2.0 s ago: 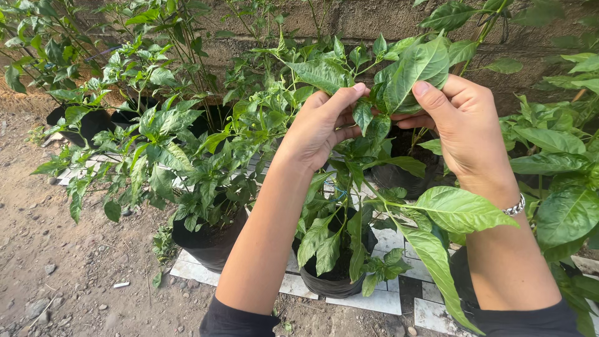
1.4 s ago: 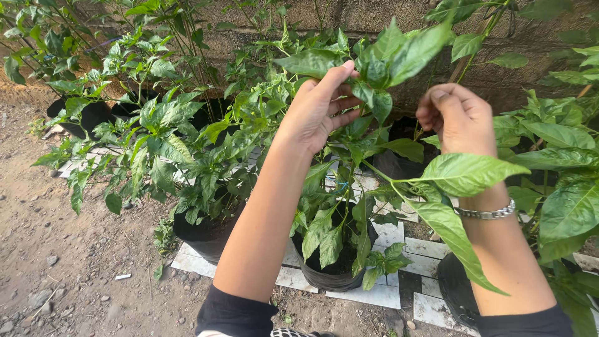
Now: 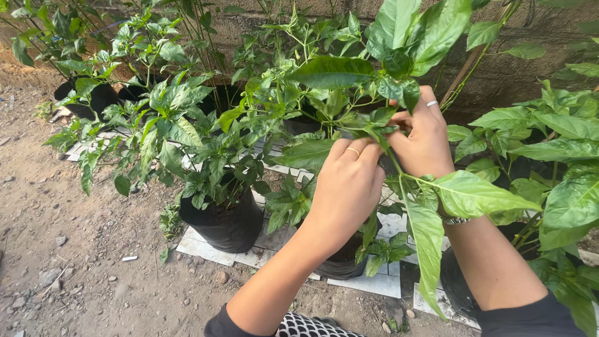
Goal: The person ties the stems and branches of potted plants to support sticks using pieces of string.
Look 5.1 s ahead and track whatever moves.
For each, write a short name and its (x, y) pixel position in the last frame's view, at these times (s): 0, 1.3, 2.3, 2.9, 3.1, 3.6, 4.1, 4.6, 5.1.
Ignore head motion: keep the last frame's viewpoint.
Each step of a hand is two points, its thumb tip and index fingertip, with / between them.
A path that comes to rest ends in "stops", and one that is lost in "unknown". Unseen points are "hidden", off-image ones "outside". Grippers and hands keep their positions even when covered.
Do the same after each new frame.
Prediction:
potted chili plant with large leaves: (382, 145) (370, 156) (373, 152) (370, 150) (368, 151) (371, 149) (362, 150) stops
left hand: (376, 167)/(374, 154) (370, 109)/(365, 108) (349, 113)/(356, 111) (358, 89)/(354, 76) (351, 108)/(353, 95) (352, 131)/(353, 111) (335, 126)/(350, 108) (342, 110)/(339, 89) (343, 105)/(339, 88)
right hand: (386, 128)/(393, 98) (374, 149)/(381, 122) (379, 142)/(382, 129) (379, 136)/(377, 121) (378, 136)/(378, 118) (377, 137)/(380, 123) (357, 143)/(373, 123) (363, 141)/(364, 123) (366, 147)/(358, 134)

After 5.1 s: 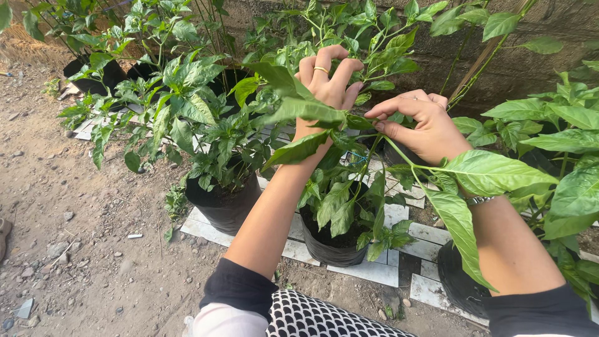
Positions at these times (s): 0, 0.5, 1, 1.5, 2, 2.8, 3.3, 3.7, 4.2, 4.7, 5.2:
potted chili plant with large leaves: (378, 135) (384, 132) (382, 130) (386, 128) (398, 127) (428, 138) (386, 136) (386, 137) (396, 139) (397, 138) (408, 131)
left hand: (358, 87)/(357, 68) (364, 101)/(363, 69) (360, 87)/(352, 66) (352, 86)/(340, 78) (377, 137)/(384, 119) (425, 141)/(439, 120) (400, 108)/(395, 102) (393, 122)/(386, 111) (388, 142)/(390, 128) (389, 139)/(385, 122) (393, 129)/(397, 113)
right hand: (379, 131)/(372, 117) (392, 114)/(389, 96) (390, 116)/(390, 99) (398, 111)/(401, 95) (451, 111)/(447, 98) (481, 164)/(470, 155) (432, 156)/(426, 147) (414, 147)/(411, 134) (410, 144)/(417, 137) (433, 145)/(428, 143) (451, 130)/(446, 115)

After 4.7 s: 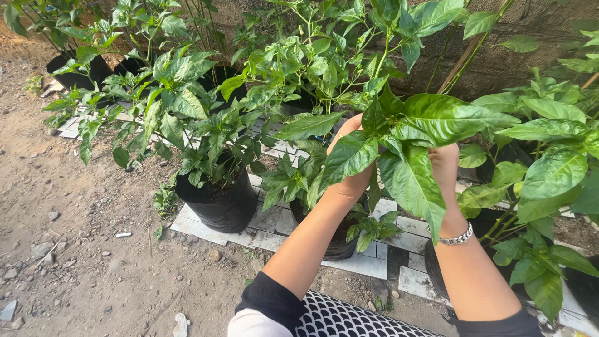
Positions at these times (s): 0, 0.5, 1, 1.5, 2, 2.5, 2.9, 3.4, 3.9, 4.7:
potted chili plant with large leaves: (386, 133) (395, 124) (396, 126) (382, 130) (388, 132) (369, 135) (377, 136) (374, 148) (368, 154) (368, 159)
left hand: (377, 132)/(373, 116) (380, 120)/(384, 105) (391, 125)/(391, 112) (373, 131)/(370, 118) (379, 131)/(375, 113) (267, 140)/(265, 134) (305, 184)/(313, 163) (322, 168)/(332, 167) (309, 165)/(324, 170) (309, 169)/(323, 174)
right hand: (420, 140)/(415, 137) (435, 122)/(430, 108) (410, 121)/(417, 108) (400, 133)/(400, 116) (396, 135)/(396, 117) (402, 144)/(410, 120) (380, 196)/(379, 186) (351, 168)/(350, 156) (375, 190)/(366, 180) (363, 192)/(352, 186)

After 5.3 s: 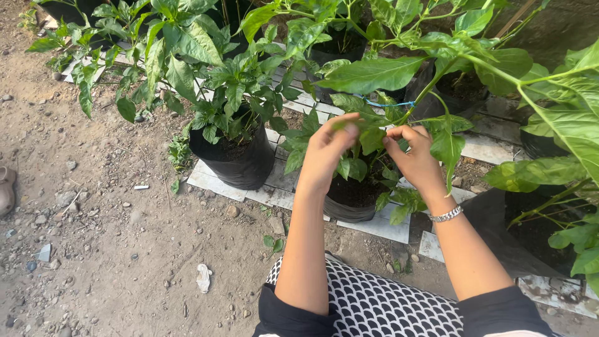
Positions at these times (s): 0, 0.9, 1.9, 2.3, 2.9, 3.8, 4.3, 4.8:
potted chili plant with large leaves: (410, 110) (401, 120) (405, 118) (404, 117) (403, 120) stops
left hand: (348, 127)/(355, 120) (354, 139)/(359, 142) (364, 140)/(367, 135) (419, 165)/(418, 161) (427, 168)/(433, 158) (430, 164)/(431, 162) stops
right hand: (386, 142)/(388, 137) (438, 149)/(439, 138) (454, 138)/(444, 132) (452, 144)/(448, 133) (451, 151)/(453, 139) (438, 154)/(451, 139) (446, 157)/(452, 138) (469, 151)/(459, 141)

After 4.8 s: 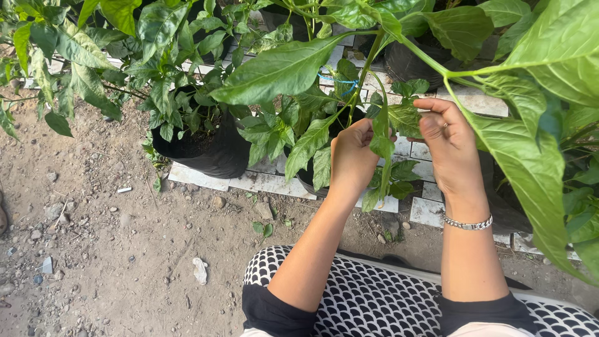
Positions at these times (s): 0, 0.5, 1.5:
left hand: (389, 137)/(390, 130) (399, 122)/(398, 121) (394, 127)/(394, 125)
right hand: (428, 117)/(417, 105) (414, 123)/(412, 106) (393, 121)/(393, 108)

